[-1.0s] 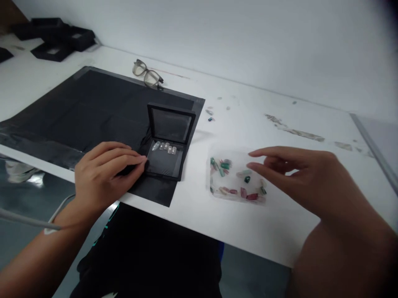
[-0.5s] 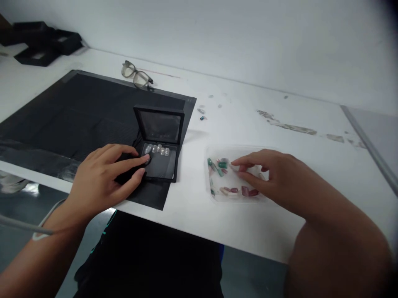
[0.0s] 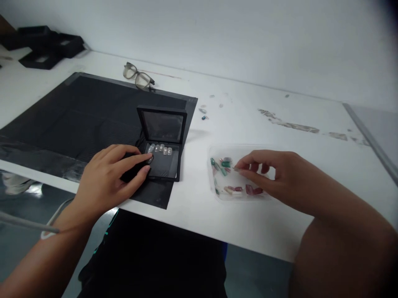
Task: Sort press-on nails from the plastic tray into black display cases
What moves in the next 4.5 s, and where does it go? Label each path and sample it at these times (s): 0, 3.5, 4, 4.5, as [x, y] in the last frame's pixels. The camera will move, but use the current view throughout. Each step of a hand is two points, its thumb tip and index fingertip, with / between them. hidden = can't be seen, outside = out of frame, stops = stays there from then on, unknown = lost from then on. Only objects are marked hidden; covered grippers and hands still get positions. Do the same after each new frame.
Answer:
left hand: [146, 169]/[150, 156] [154, 165]/[159, 156] [153, 164]/[160, 157] [154, 165]/[157, 138]

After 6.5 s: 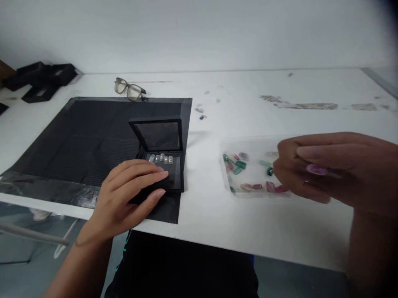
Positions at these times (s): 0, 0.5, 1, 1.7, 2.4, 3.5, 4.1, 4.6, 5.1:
pink press-on nail: [317, 170] [255, 195] [204, 189] [163, 185] [172, 182] [164, 185] [173, 182] [178, 181] [174, 178]
left hand: [160, 188]/[165, 176] [166, 220]/[162, 197] [134, 186]/[134, 185] [146, 225]/[151, 210] [161, 224]/[159, 179] [154, 213]/[150, 181] [159, 221]/[158, 174] [154, 221]/[147, 173] [153, 216]/[155, 184]
right hand: [285, 146]/[310, 181] [262, 197]/[246, 191] unknown

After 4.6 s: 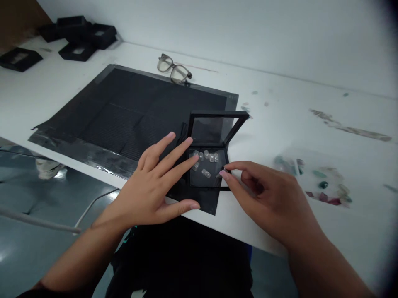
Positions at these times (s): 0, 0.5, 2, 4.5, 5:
pink press-on nail: [221, 173] [218, 169] [209, 170] [208, 165] [208, 165]
left hand: [197, 206]/[198, 158] [194, 201]/[201, 171] [198, 207]/[207, 168] [192, 196]/[199, 169] [206, 200]/[221, 168]
right hand: [226, 174]/[227, 171] [220, 173]/[226, 179] [218, 178]/[207, 172] unknown

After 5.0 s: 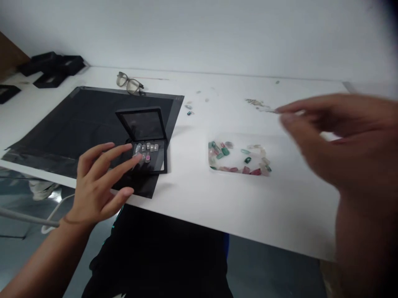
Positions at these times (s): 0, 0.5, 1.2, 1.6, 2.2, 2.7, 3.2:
clear glitter press-on nail: hidden hidden hidden [228, 151] [246, 138] [290, 136] hidden
left hand: [133, 184]/[140, 156] [230, 181]/[219, 171] [226, 181]/[215, 174] [228, 183]/[216, 175] [229, 186]/[219, 176] [240, 193]/[230, 169] [243, 184]/[234, 161]
right hand: [296, 114]/[287, 109] [240, 151]/[234, 148] [227, 153]/[223, 156] [230, 152]/[231, 156] [245, 138]/[249, 143] [291, 129]/[289, 153] unknown

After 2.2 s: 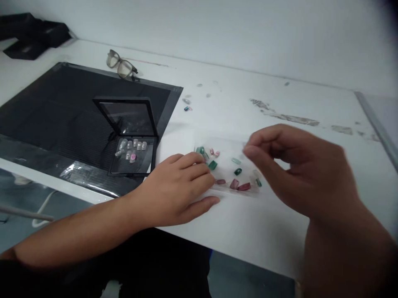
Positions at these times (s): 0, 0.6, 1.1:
clear glitter press-on nail: [245, 148] [305, 158] hidden
left hand: [219, 200]/[210, 185] [231, 213]/[223, 181] [236, 211]/[229, 180]
right hand: [245, 148]/[248, 154] [307, 149]/[299, 180] unknown

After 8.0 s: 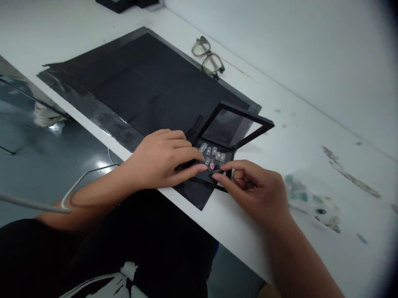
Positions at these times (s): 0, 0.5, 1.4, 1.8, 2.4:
left hand: [205, 168]/[201, 158] [204, 166]/[211, 147] [202, 166]/[205, 159] [204, 166]/[208, 157] [201, 162]/[211, 156]
right hand: [217, 175]/[220, 170] [227, 173]/[217, 172] [221, 170]/[221, 168] [219, 171]/[220, 168] [223, 171]/[220, 167]

